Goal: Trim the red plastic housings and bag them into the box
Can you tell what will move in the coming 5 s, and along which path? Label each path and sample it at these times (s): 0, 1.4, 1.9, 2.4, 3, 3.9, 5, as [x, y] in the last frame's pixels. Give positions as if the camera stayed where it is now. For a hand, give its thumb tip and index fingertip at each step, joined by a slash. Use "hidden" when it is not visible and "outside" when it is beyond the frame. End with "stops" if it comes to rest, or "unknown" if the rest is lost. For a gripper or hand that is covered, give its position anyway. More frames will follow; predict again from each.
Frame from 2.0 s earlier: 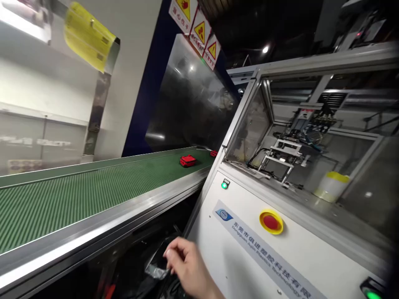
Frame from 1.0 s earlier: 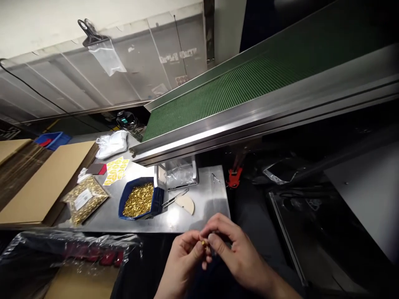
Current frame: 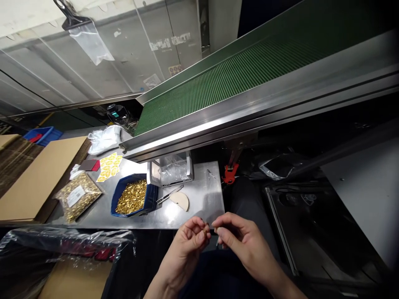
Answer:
small brass insert: [208, 229] hidden hidden [210, 245] hidden hidden [215, 247]

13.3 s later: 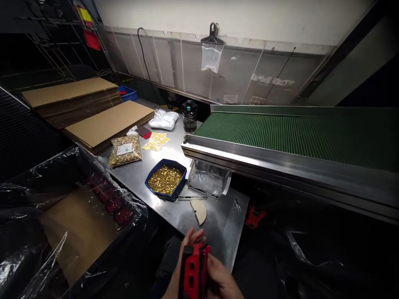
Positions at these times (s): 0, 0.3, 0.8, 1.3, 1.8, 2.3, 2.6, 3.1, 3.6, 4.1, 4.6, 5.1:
red and black plastic housing: [194, 271] [190, 270] [194, 279] [199, 286] [200, 294] [193, 262] [199, 264] outside outside outside outside outside
metal nail clipper: [237, 204] [237, 204] [240, 210] [232, 237] [235, 247] [239, 262] [230, 279] [240, 290] [247, 280] [263, 285] [255, 293] [254, 294]
right hand: [206, 255]/[193, 254] [208, 244]/[206, 248] [238, 215]/[242, 213] [233, 242]/[234, 236] [231, 249]/[232, 247] [231, 265]/[227, 268] [210, 291]/[211, 261] outside [229, 294]/outside [245, 298]/outside outside outside

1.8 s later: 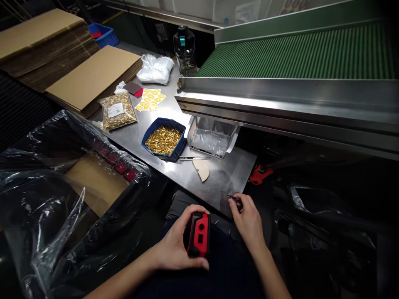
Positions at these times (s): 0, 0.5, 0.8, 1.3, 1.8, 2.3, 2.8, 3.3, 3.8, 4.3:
red and black plastic housing: [198, 235] [193, 211] [198, 213] [202, 267] [211, 284] [212, 283] [211, 278] stops
metal nail clipper: [236, 200] [239, 214] [226, 228] [236, 241] [245, 234] [265, 238] [254, 245] [253, 245] [263, 246] [281, 254]
left hand: [208, 273]/[205, 211] [175, 194]/[201, 199] [184, 193]/[204, 200] [190, 254]/[227, 248] [195, 283]/[240, 292] [199, 279]/[240, 298] [199, 274]/[235, 284] [200, 273]/[236, 285] [201, 273]/[234, 287] [199, 267]/[233, 285]
right hand: [232, 201]/[233, 199] [230, 214]/[226, 215] [208, 232]/[211, 211] [216, 246]/[214, 252] [226, 238]/[218, 246] [242, 242]/[236, 255] [234, 252]/[229, 257] [234, 252]/[228, 256] [241, 252]/[233, 251] [254, 250]/[246, 250]

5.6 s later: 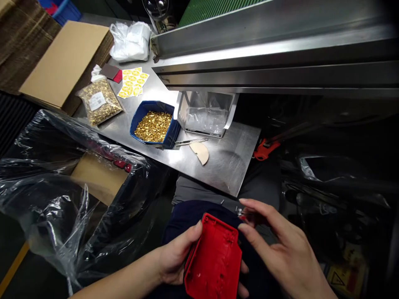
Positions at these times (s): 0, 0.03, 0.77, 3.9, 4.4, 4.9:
red and black plastic housing: [213, 258] [214, 259] [215, 266] [223, 268] [208, 244] [211, 211]
metal nail clipper: [243, 214] [237, 215] [220, 237] [279, 217] [235, 173] [250, 206]
left hand: [199, 220]/[243, 253] [200, 222]/[242, 255] [205, 261]/[245, 273] [213, 290]/[239, 234] [189, 230]/[227, 220] [232, 239]/[203, 183]
right hand: [246, 226]/[242, 207] [243, 230]/[240, 211] [233, 256]/[223, 240] [279, 227]/[283, 210] [230, 175]/[232, 172] [243, 203]/[236, 203]

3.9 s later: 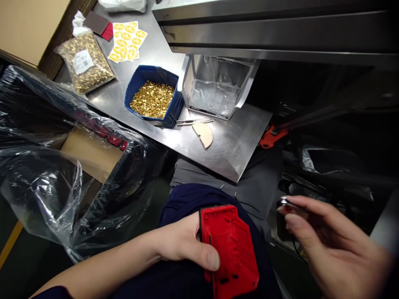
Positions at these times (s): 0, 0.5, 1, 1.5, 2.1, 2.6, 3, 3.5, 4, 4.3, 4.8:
red and black plastic housing: [229, 251] [212, 226] [215, 194] [230, 189] [212, 214] [190, 226] [179, 209] [176, 210] [206, 222] [204, 226] [202, 228]
metal nail clipper: [286, 204] [240, 159] [256, 192] [261, 188] [237, 187] [223, 140] [229, 135] stops
beige half-round pad: [203, 134] [203, 134] [203, 134] [203, 134] [203, 134] [203, 134] [199, 131] [239, 190] [226, 250] [220, 244] [216, 248]
left hand: [222, 274]/[244, 218] [194, 213]/[230, 204] [237, 223]/[206, 166] [222, 209]/[203, 159] [201, 173]/[222, 187] [164, 225]/[212, 205] [155, 199]/[185, 183] [171, 195]/[183, 174] [205, 198]/[211, 190] [206, 198]/[212, 198] [204, 202]/[211, 195]
right hand: [289, 214]/[294, 198] [236, 160]/[236, 157] [251, 188]/[241, 188] [248, 190]/[246, 195] [225, 197]/[224, 200] [221, 140]/[223, 135] [198, 135]/[205, 126] [232, 188]/[231, 183] [227, 252]/[224, 256] [223, 245]/[225, 257] [219, 251]/[217, 258]

